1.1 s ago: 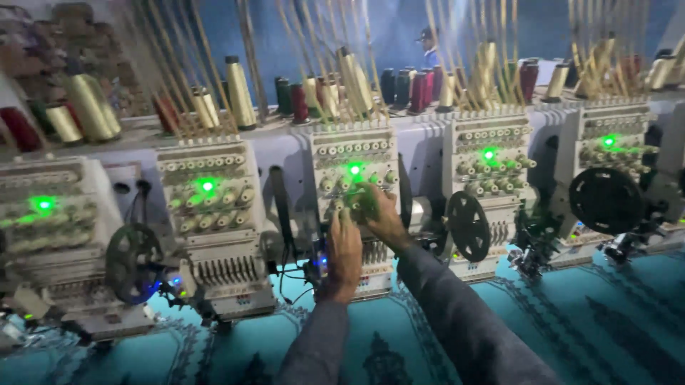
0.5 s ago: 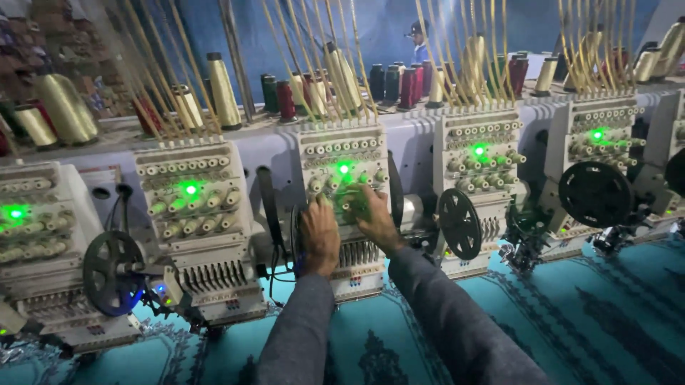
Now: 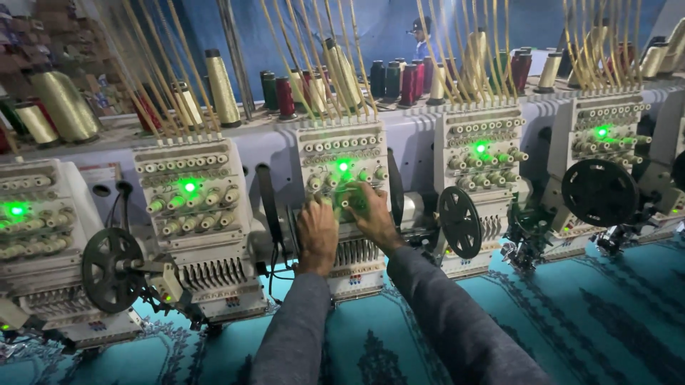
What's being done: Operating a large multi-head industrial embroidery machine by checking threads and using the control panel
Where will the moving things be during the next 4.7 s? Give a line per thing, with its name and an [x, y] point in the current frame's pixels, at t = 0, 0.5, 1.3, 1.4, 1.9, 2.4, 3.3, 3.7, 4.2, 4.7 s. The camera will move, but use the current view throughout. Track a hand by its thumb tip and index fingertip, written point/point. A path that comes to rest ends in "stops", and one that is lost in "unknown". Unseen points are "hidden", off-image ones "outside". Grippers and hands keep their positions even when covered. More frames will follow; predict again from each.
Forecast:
left hand: [333, 213]/[322, 209] [334, 208]/[324, 215] [326, 208]/[324, 205] [329, 210]/[324, 212] [331, 211]/[324, 211] [334, 209]/[325, 211] [333, 207]/[326, 191] [333, 213]/[322, 208] [328, 209]/[322, 207] [330, 207]/[322, 197]

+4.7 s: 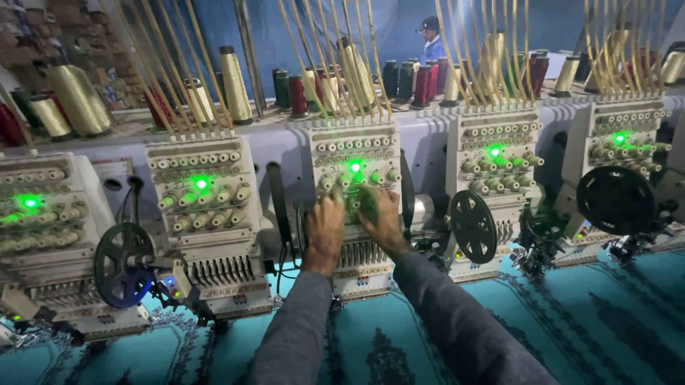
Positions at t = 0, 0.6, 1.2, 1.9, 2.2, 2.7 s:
left hand: [344, 208]/[336, 198] [344, 213]/[338, 221] [345, 235]/[341, 219] [353, 252]/[347, 233] [355, 248]/[347, 232] [364, 255]/[357, 242]
right hand: [354, 218]/[357, 189] [355, 219]/[356, 194] [350, 223]/[348, 210] [348, 218]/[346, 212] [350, 220]/[348, 214] [356, 240]/[358, 231]

